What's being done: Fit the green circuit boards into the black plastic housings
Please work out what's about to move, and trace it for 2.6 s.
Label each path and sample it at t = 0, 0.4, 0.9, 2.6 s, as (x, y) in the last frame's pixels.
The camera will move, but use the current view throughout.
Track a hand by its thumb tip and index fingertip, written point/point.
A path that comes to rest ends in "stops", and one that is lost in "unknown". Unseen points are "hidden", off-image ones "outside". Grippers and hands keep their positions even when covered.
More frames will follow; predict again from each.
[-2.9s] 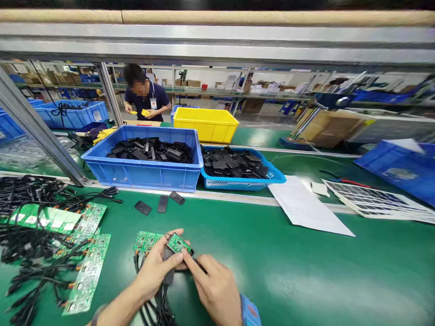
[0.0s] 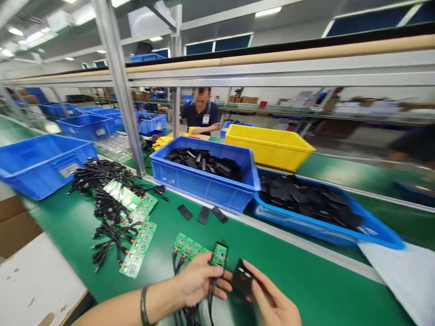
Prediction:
small green circuit board with cable: (220, 255) (228, 270) (220, 262) hidden
black plastic housing base: (220, 259) (227, 274) (220, 266) (226, 286)
black housing cover with buttons: (243, 279) (242, 282) (243, 288) (226, 284)
left hand: (226, 268)/(225, 263) (240, 301)/(239, 281) (233, 284)/(230, 271) (232, 303)/(229, 282)
right hand: (248, 280)/(243, 265) (249, 279)/(248, 262) (242, 283)/(240, 272) (243, 275)/(228, 281)

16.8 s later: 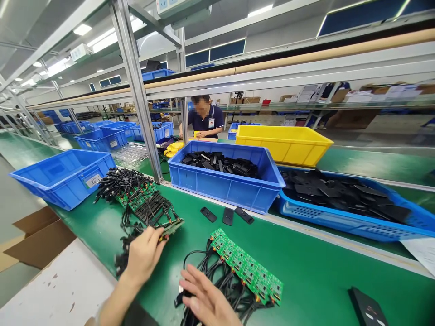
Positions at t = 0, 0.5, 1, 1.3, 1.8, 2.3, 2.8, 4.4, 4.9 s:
bunch of cabled circuit board strips: (169, 230) (178, 247) (175, 250) (176, 250) (176, 254) (177, 255) (182, 251) (150, 200) (150, 195)
left hand: (163, 240)/(165, 230) (165, 271)/(171, 252) (145, 254)/(139, 235) (150, 266)/(152, 254) (150, 263)/(152, 255) (150, 264)/(151, 251) (159, 260)/(147, 229) (133, 209)/(123, 210) (224, 303)/(217, 247)
right hand: (189, 295)/(184, 265) (188, 268)/(183, 266) (192, 274)/(184, 265) (195, 273)/(187, 263) (195, 278)/(187, 263) (205, 275)/(190, 267) (190, 271)/(186, 267) unknown

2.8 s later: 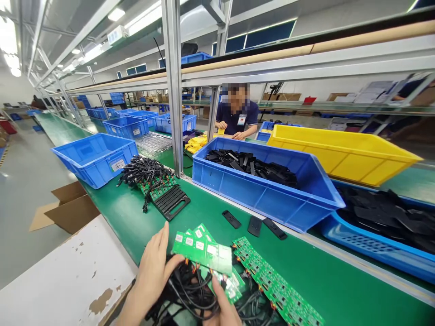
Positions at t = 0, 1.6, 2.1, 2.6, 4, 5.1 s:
green circuit board strip with cables: (279, 288) (279, 288) (279, 290) (217, 234) hidden hidden
green circuit board strip with cables: (257, 265) (257, 265) (261, 271) (207, 219) hidden hidden
green circuit board strip with cables: (276, 283) hidden (274, 284) (215, 230) hidden (272, 276)
bunch of cabled circuit board strips: (205, 255) (171, 194) (171, 187) stops
left hand: (179, 258)/(169, 224) (155, 200)/(145, 199) (250, 325)/(243, 259) (181, 241)/(186, 211) unknown

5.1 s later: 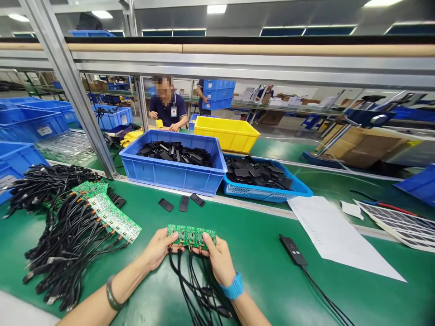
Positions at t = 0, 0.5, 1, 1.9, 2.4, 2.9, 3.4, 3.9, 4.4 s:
green circuit board strip with cables: (192, 237) (195, 236) (193, 239) (196, 239) (191, 232) (162, 221) (157, 225) (158, 227) hidden
green circuit board strip with cables: (117, 219) (117, 219) (117, 219) (117, 219) (117, 219) (118, 224) (117, 223) (107, 228) (128, 234)
left hand: (181, 233)/(186, 234) (187, 236)/(189, 242) (189, 238)/(192, 242) (191, 243)/(192, 244) (186, 237)/(186, 234) (113, 215)/(107, 207) (103, 222)/(98, 211) (91, 232)/(96, 228) (109, 238)/(119, 228)
right hand: (202, 232)/(195, 235) (198, 234)/(199, 237) (193, 236)/(193, 238) (191, 239)/(193, 237) (185, 231)/(187, 229) (160, 221)/(172, 207) (150, 241)/(152, 229) (133, 235)/(132, 238) (149, 222)/(137, 228)

